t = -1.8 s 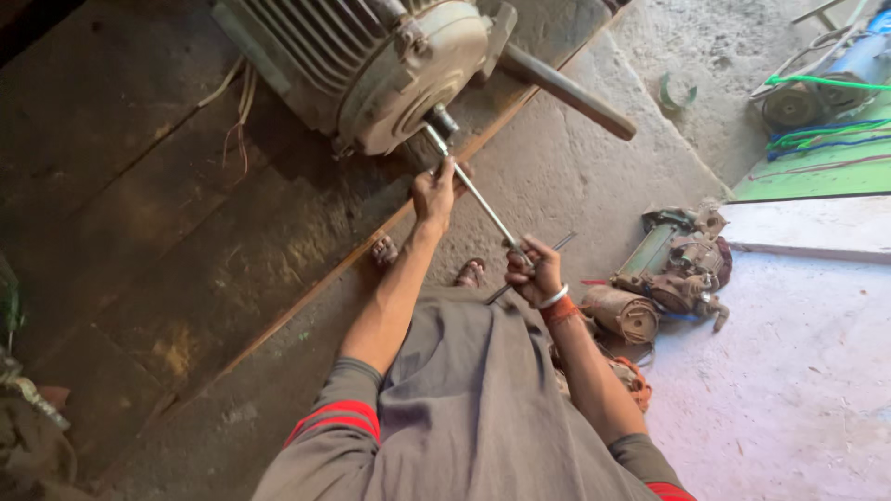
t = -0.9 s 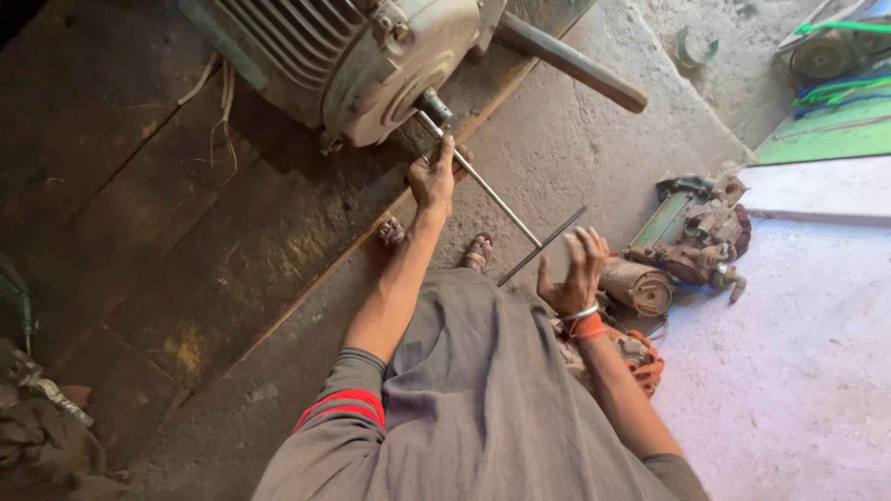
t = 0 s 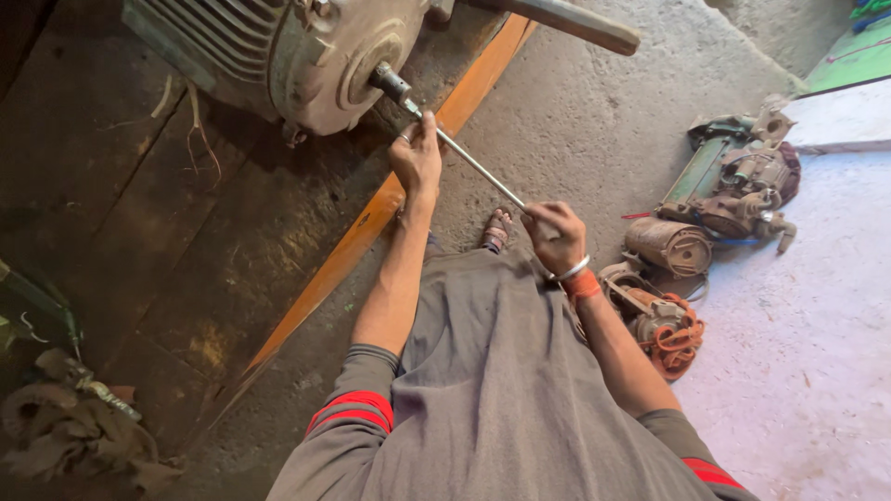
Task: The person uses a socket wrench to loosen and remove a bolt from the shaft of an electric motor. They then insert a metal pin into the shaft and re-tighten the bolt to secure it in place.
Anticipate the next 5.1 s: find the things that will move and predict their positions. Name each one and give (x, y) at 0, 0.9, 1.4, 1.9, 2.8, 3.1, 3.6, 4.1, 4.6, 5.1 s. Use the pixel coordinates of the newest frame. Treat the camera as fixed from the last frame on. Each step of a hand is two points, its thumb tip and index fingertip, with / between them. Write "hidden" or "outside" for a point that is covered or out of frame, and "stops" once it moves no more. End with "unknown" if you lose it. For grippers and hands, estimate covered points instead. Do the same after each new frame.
T-handle socket wrench: (477, 167) (459, 156) (458, 156) (466, 149) outside outside outside outside outside outside
left hand: (428, 116)/(440, 125) (298, 127)/(298, 81) (288, 130)/(297, 94) (279, 130)/(297, 100) (294, 87)/(320, 61) (300, 105)/(320, 87) (329, 121)/(324, 107) (349, 25)/(324, 18) outside outside
right hand: (526, 216)/(527, 205) (499, 205)/(503, 191) (500, 200)/(503, 187) (514, 198)/(517, 191) outside outside outside outside outside (731, 17)/(734, 3)

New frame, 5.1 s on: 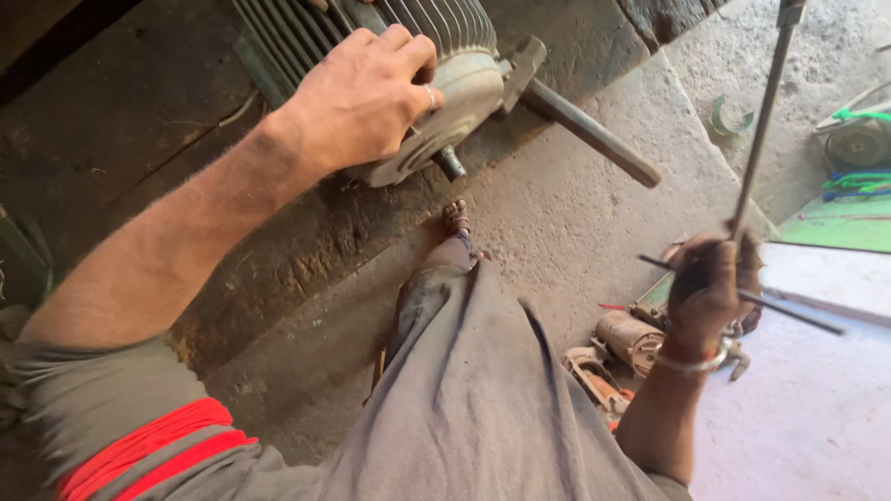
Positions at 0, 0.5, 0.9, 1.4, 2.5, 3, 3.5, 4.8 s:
T-handle socket wrench: (759, 139) (504, 252) (495, 229) (482, 226) (475, 211) (478, 213) (484, 217) (494, 214)
left hand: (415, 113)/(430, 96) (475, 223)/(500, 202) (461, 196)/(486, 185) (510, 209)/(508, 266) (502, 188)/(488, 243) (496, 173)/(480, 226) (491, 172)/(475, 225) (491, 152)/(475, 204)
right hand: (726, 244)/(731, 234) (558, 336)/(562, 324) (544, 313)/(542, 303) (541, 328)/(546, 312) (564, 331)/(517, 362) (551, 327)/(533, 356) (550, 335)/(564, 316) (580, 353)/(638, 313)

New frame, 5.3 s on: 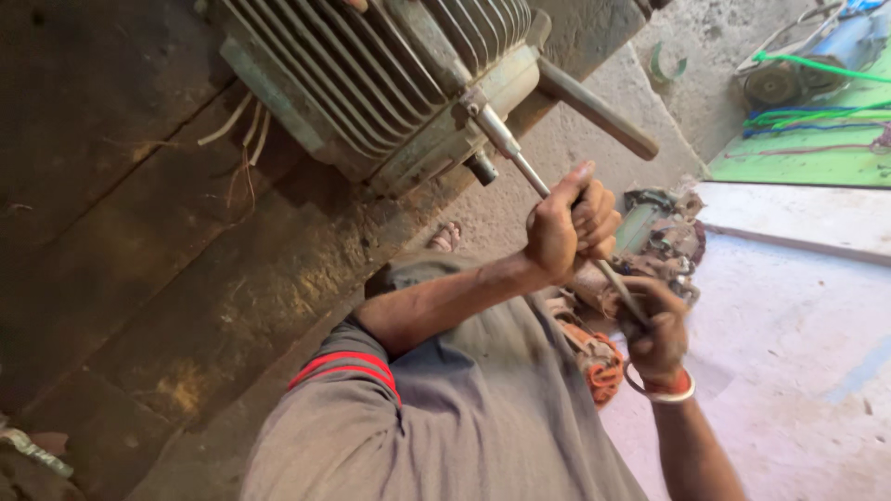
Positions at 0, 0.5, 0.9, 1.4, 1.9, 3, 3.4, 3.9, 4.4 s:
T-handle socket wrench: (564, 212) (565, 217) (549, 218) (540, 212) (536, 227) (566, 205) (572, 203) (593, 212) (528, 226)
left hand: (576, 160)/(563, 216) (574, 157)/(562, 212) (565, 159)/(553, 214) (552, 152)/(542, 206) (553, 167)/(538, 222) (657, 393)/(677, 343) (718, 358)/(676, 347) (628, 396)/(628, 325) (486, 172)/(475, 159)
right hand: (620, 333)/(629, 277) (661, 357)/(740, 348) (600, 317)/(624, 302) (628, 304)/(673, 289) (621, 298)/(685, 299) (639, 322)/(618, 313) (631, 319)/(620, 307) (654, 330)/(641, 316) (562, 283)/(564, 274)

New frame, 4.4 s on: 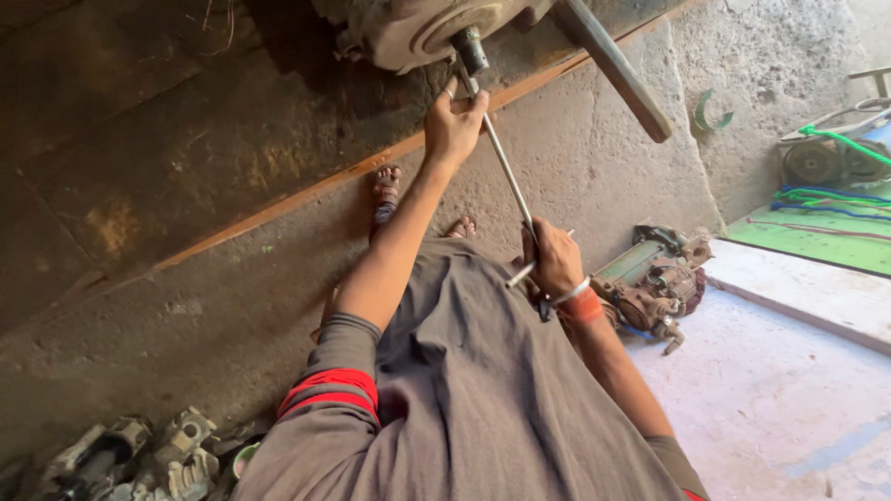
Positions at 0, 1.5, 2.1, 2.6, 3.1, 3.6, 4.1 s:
T-handle socket wrench: (505, 167) (483, 143) (475, 166) (479, 162) (477, 163) (484, 159) (494, 163)
left hand: (479, 96)/(474, 85) (593, 223)/(566, 218) (469, 121)/(474, 134) (468, 114)/(471, 120) (455, 111)/(462, 110) (463, 110)/(473, 104) (473, 108)/(482, 103)
right hand: (522, 236)/(527, 227) (508, 231)/(499, 231) (518, 201)/(473, 224) (508, 231)/(511, 233) (513, 235)/(522, 211) (541, 237)/(554, 212) (535, 218)/(518, 217)

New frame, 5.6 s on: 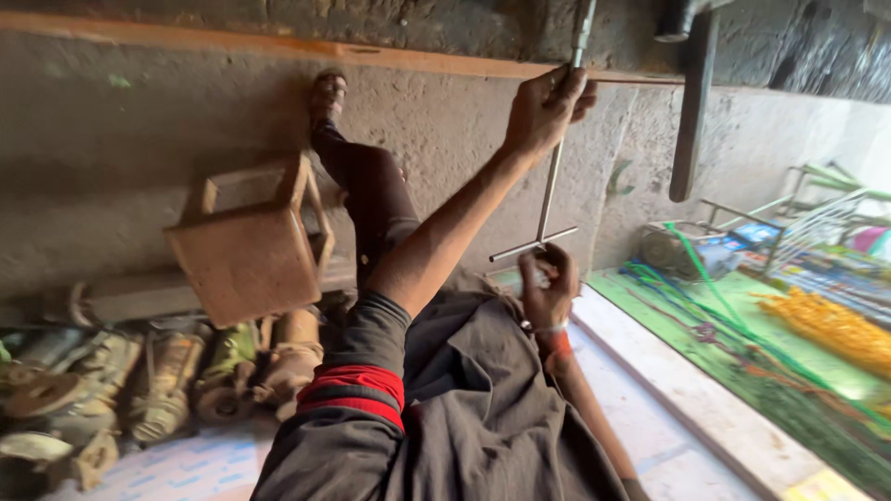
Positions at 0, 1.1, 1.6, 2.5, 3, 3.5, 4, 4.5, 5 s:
T-handle socket wrench: (560, 146) (697, 122) (648, 156) (542, 135) (566, 152) (572, 170) (724, 185) (743, 93) (731, 55)
left hand: (581, 74)/(591, 79) (461, 209)/(458, 206) (514, 177)/(517, 175) (538, 142)/(547, 141) (565, 114)/(546, 124) (595, 14)/(576, 19) (580, 24)/(579, 26) (584, 43)/(568, 52) (582, 47)/(547, 41)
right hand: (533, 248)/(539, 238) (618, 230)/(629, 245) (622, 238)/(583, 252) (531, 240)/(563, 211) (565, 226)/(541, 220) (549, 243)/(557, 242) (689, 235)/(687, 240) (735, 136)/(739, 134) (718, 118)/(744, 63)

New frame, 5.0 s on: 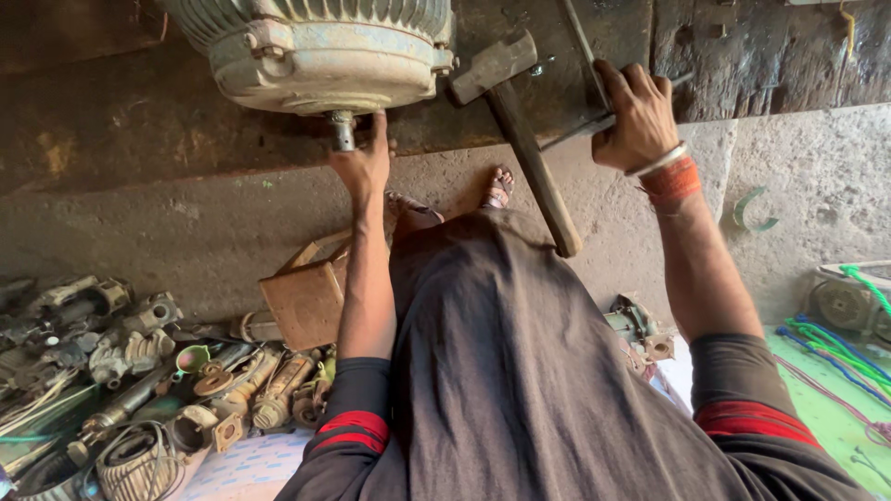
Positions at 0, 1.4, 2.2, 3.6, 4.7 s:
T-handle socket wrench: (585, 56) (593, 53) (593, 56) (588, 50) (457, 95)
long metal bolt with washer: hidden hidden hidden (378, 127) (313, 257)
left hand: (378, 112)/(356, 114) (374, 109)/(366, 113) (375, 112)/(359, 108) (390, 140)/(381, 134) (293, 289)/(315, 271)
right hand: (606, 128)/(606, 59) (617, 104)/(613, 86) (615, 105)/(612, 86) (614, 102)/(612, 85) (406, 173)/(395, 167)

